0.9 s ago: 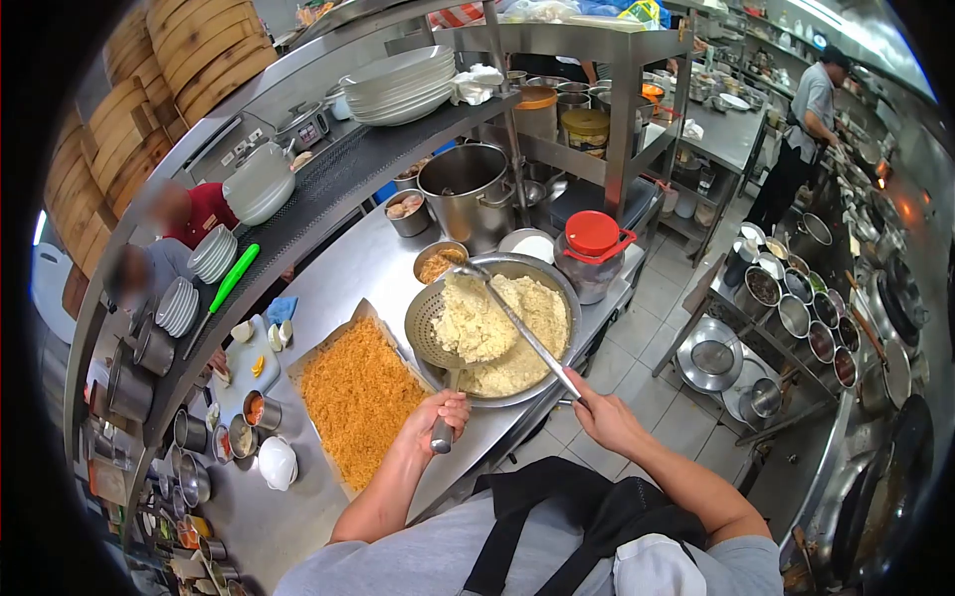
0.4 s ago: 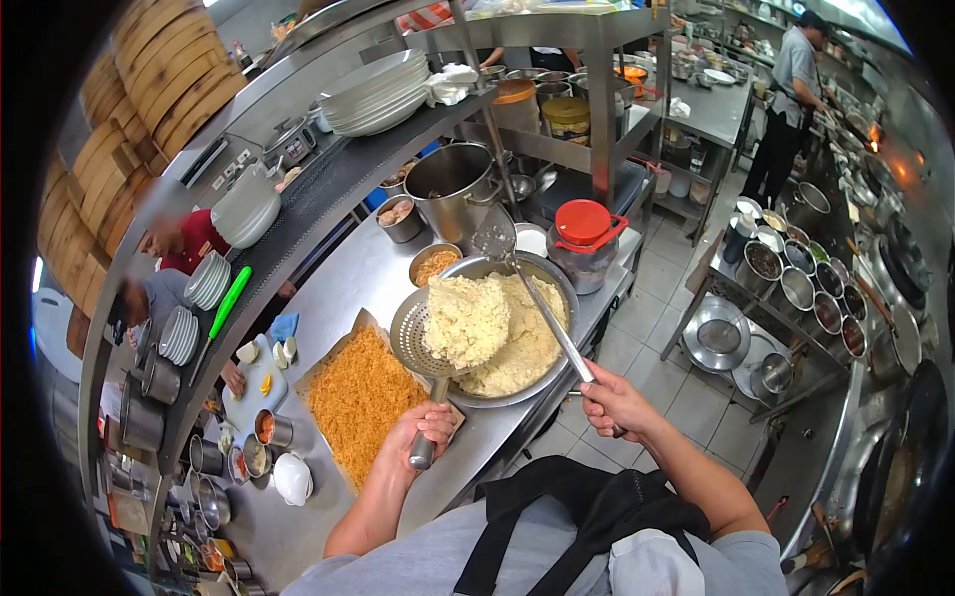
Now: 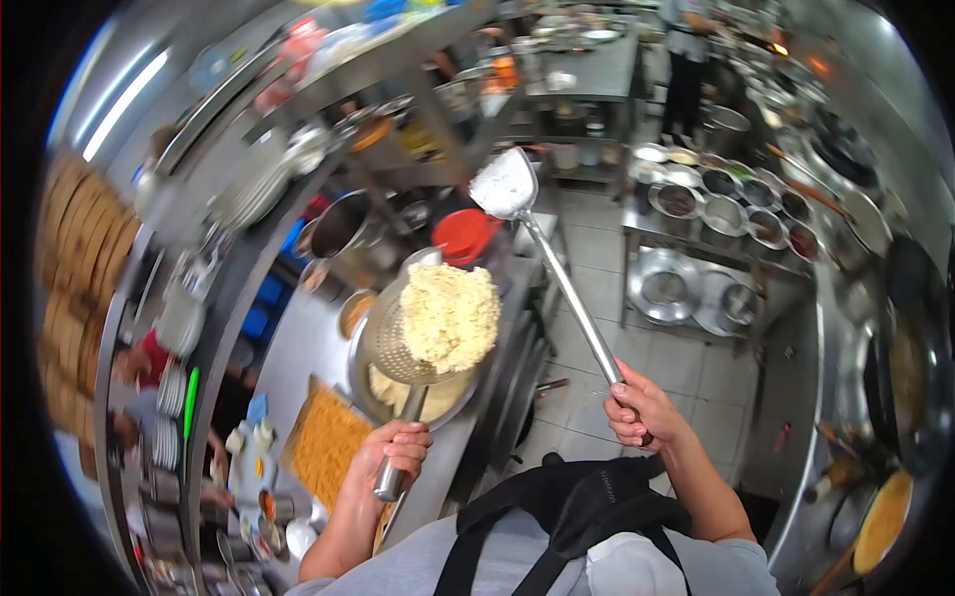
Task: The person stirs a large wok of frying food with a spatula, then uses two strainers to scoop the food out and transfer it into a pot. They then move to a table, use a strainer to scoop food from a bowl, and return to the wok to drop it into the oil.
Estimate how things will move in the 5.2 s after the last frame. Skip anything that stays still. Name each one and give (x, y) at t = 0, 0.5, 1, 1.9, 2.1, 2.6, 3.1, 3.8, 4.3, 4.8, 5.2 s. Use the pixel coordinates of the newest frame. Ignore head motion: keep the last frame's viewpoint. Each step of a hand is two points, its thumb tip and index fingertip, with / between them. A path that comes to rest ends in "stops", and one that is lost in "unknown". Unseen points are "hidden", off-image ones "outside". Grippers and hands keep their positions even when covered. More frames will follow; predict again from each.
perforated steel strainer with metal handle: (418, 334) (794, 251) (930, 260) (934, 306) (946, 291) (925, 239) (708, 199) (393, 352) (400, 358) (396, 363) (392, 372)
long steel wok spatula: (557, 271) (878, 309) (939, 394) (939, 355) (939, 368) (939, 367) (856, 314) (442, 300) (438, 311) (437, 310) (431, 320)
scoop of pale minced food: (448, 316) (784, 241) (915, 277) (913, 332) (905, 360) stops
left hand: (412, 420)/(408, 425) (739, 318)/(754, 325) (900, 279)/(896, 272) (909, 295)/(908, 291) (918, 280)/(915, 275) (895, 269)/(889, 262) (684, 317)/(664, 322) (363, 435)/(355, 425) (376, 441)/(370, 440) (381, 441)/(375, 444) (392, 447)/(382, 449)
right hand: (615, 385)/(601, 354) (853, 423)/(851, 389) (895, 449)/(904, 441) (915, 387)/(920, 392) (912, 395)/(919, 401) (900, 427)/(901, 411) (805, 417)/(803, 400) (474, 381)/(496, 392) (453, 388)/(465, 398) (456, 387)/(468, 396) (471, 388)/(490, 389)

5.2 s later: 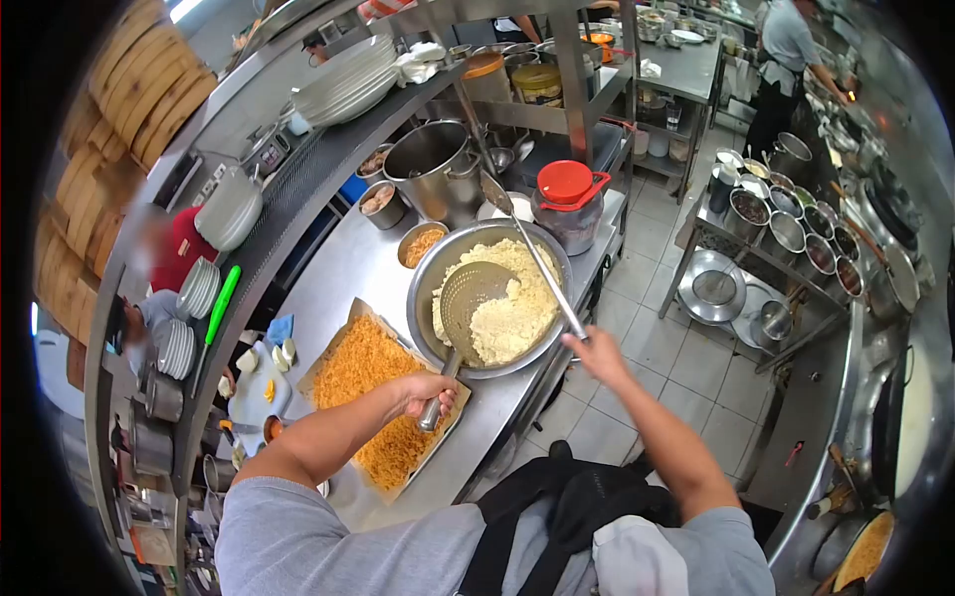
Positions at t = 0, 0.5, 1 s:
long steel wok spatula: (536, 256) (579, 279) (558, 277)
right hand: (567, 333)/(580, 339) (715, 248)/(673, 242) (635, 239)/(626, 239)

